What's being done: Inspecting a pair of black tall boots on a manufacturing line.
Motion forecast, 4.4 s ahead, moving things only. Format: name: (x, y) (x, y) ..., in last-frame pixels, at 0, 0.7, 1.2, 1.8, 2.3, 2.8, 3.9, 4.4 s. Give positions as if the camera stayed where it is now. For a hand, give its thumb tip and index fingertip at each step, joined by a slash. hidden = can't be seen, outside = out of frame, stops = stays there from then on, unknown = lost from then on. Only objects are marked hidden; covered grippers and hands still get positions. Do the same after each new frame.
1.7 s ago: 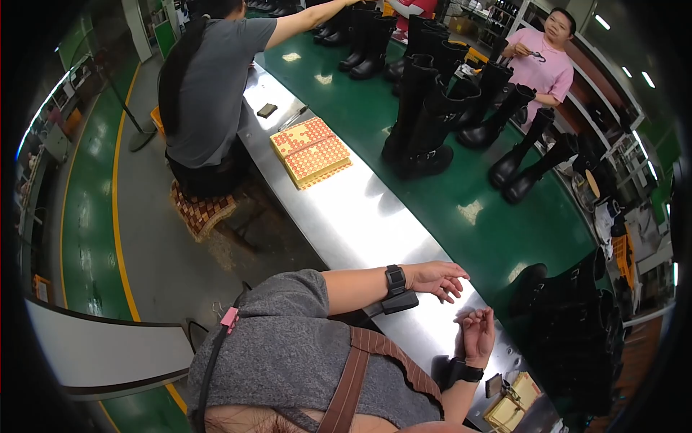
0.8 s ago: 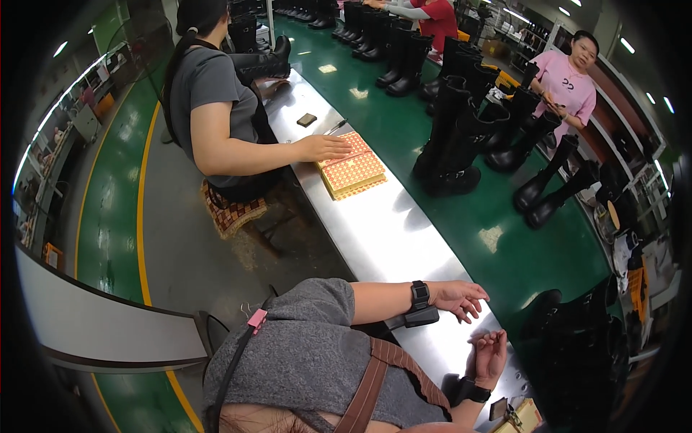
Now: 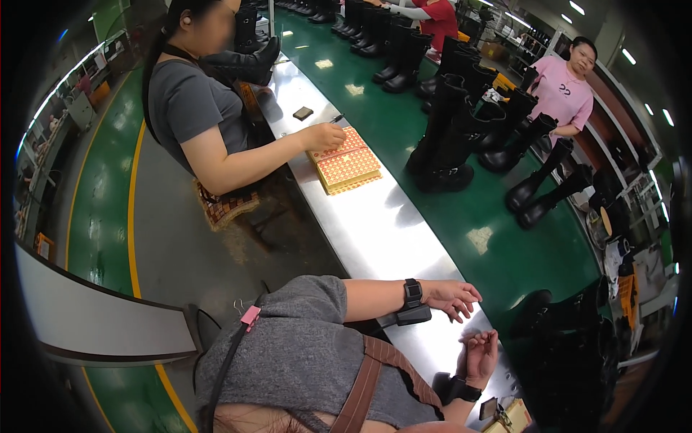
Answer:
black tall buckled boot: (240, 66) (240, 66) (240, 66) (240, 66) (360, 145) (471, 231) (536, 301) (537, 292)
left hand: (476, 300)/(479, 301) (474, 307)/(480, 303) (476, 309)/(481, 306) (478, 302)/(480, 304) (471, 306)/(474, 307) (468, 273)/(475, 289) (465, 269)/(482, 280) (469, 265)/(481, 282)
right hand: (498, 334)/(492, 333) (498, 334)/(492, 333) (500, 337)/(495, 335) (418, 175)/(447, 151) (399, 177)/(424, 149) (496, 258)/(518, 209) (530, 261)/(535, 245) (543, 242)/(532, 237)

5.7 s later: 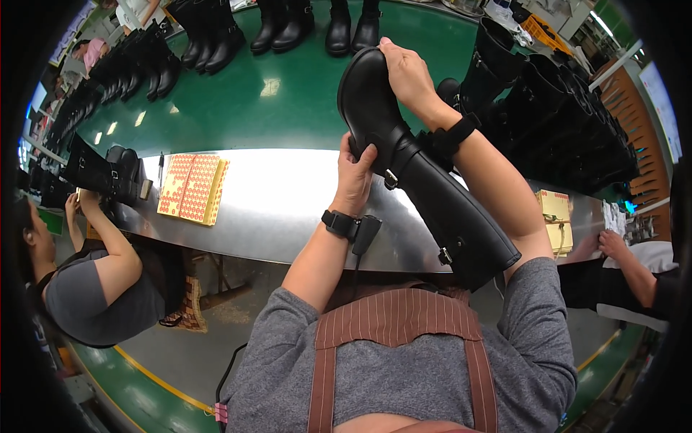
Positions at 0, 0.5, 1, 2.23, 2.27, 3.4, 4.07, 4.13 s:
black tall buckled boot: (419, 179) (331, 189) (421, 173) (387, 194) (386, 194) (315, 102) (335, 79) (330, 78)
left hand: (373, 145)/(364, 127) (363, 148)/(385, 136) (366, 139)/(372, 132) (366, 144)/(388, 139) (365, 145)/(387, 140) (320, 130)/(353, 117) (308, 106)/(350, 94) (306, 105)/(346, 93)
right hand: (384, 37)/(381, 63) (382, 64)/(372, 61) (399, 109)/(384, 94) (419, 61)/(400, 65) (416, 67)/(397, 68) (375, 145)/(380, 128) (441, 198)/(433, 201) (445, 196)/(437, 197)

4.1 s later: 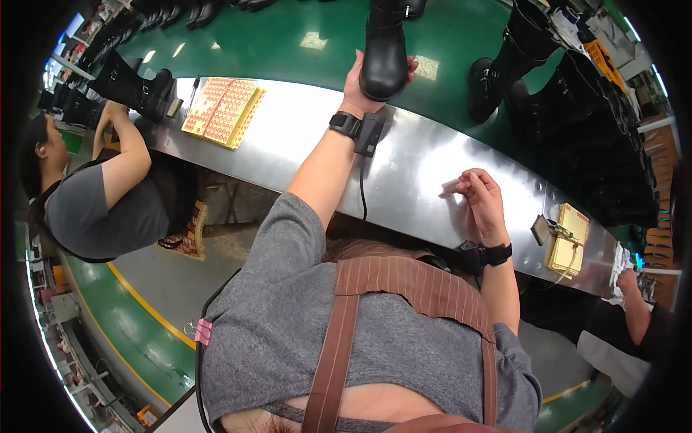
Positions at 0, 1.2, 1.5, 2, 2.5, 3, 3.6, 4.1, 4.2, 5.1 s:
black tall buckled boot: (386, 30) (362, 31) (365, 31) (364, 32) (375, 13) (377, 16) (354, 23) (341, 18) stops
left hand: (357, 51)/(399, 48) (351, 56)/(377, 47) (351, 52)/(380, 46) (351, 53)/(380, 47) (358, 48)/(387, 43) (361, 68)/(394, 64) (345, 54)/(372, 46) (336, 53)/(361, 42) stops
right hand: (474, 173)/(465, 173) (482, 173)/(473, 172) (480, 174)/(474, 171) (475, 175)/(468, 172) (380, 85)/(381, 41) (380, 106)/(381, 74) (425, 128)/(428, 110) (434, 132)/(429, 123) stops

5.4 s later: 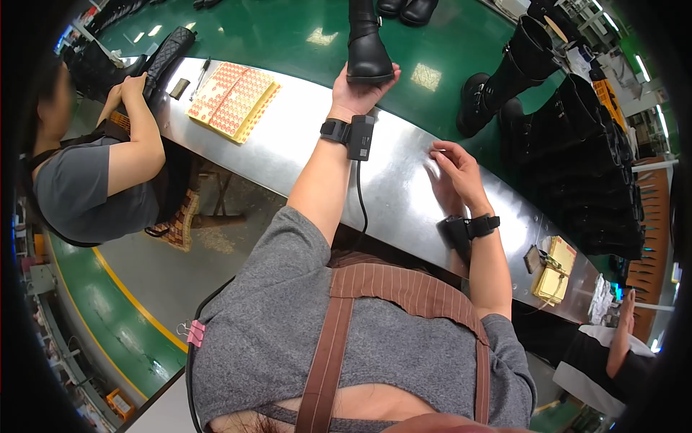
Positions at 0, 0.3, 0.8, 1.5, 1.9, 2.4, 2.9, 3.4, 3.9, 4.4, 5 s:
black tall buckled boot: (364, 27) (365, 26) (365, 25) (365, 17) (398, 46) (380, 174) (360, 121) (370, 129) (375, 135) (375, 136) (437, 110)
left hand: (351, 60)/(375, 53) (350, 62)/(376, 54) (349, 61)/(376, 54) (346, 46)/(375, 37) (378, 108)/(350, 69) (337, 81)/(409, 90) (319, 67)/(375, 76) (318, 72)/(366, 82) (318, 74)/(371, 81) (317, 76)/(365, 79) (332, 73)/(373, 68)

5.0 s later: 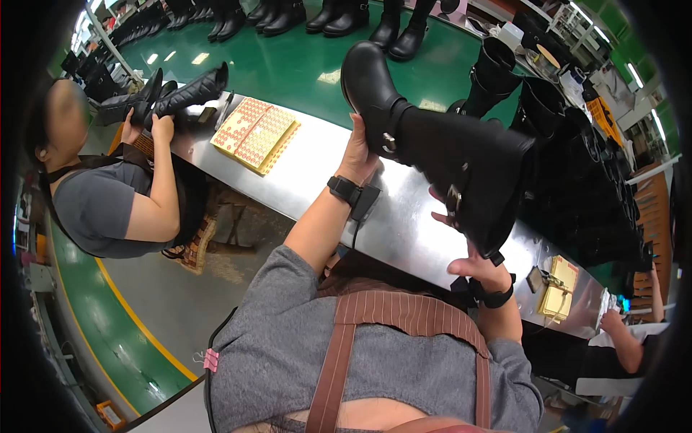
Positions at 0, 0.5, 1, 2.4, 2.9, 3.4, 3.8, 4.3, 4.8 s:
black tall buckled boot: (438, 146) (473, 196) (471, 210) (472, 189) (376, 258) (387, 101) (354, 77) (351, 77) (343, 79)
left hand: (349, 114)/(383, 110) (385, 102)/(399, 95) (400, 118)/(407, 104) (401, 138)/(432, 144) (407, 198)/(414, 220) (362, 125)/(408, 123) (327, 107)/(374, 105) (337, 109)/(372, 104) (326, 108)/(365, 103)
right hand: (440, 271)/(452, 199) (499, 250)/(509, 224) (490, 270)/(501, 249) (459, 276)/(469, 252) (459, 229)/(441, 205) (426, 138)/(403, 137) (471, 232)/(453, 235) (485, 244)/(470, 242) (484, 246)/(472, 244)

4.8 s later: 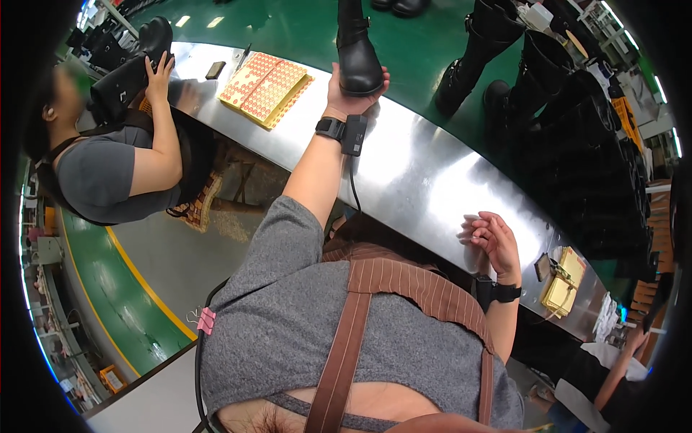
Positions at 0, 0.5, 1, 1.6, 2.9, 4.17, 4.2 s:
black tall buckled boot: (354, 35) (355, 44) (353, 11) (339, 31) (375, 50) (449, 79) (452, 86)
left hand: (335, 63)/(375, 59) (341, 58)/(375, 68) (343, 54)/(371, 60) (324, 65)/(354, 66) (348, 65)/(390, 66) (394, 143)/(384, 94) (387, 144)/(373, 93)
right hand: (493, 219)/(480, 215) (491, 217)/(477, 214) (582, 281)/(580, 283) (570, 255)/(569, 256) (430, 110)/(429, 112) (495, 93)/(492, 77) (495, 94)/(489, 84)

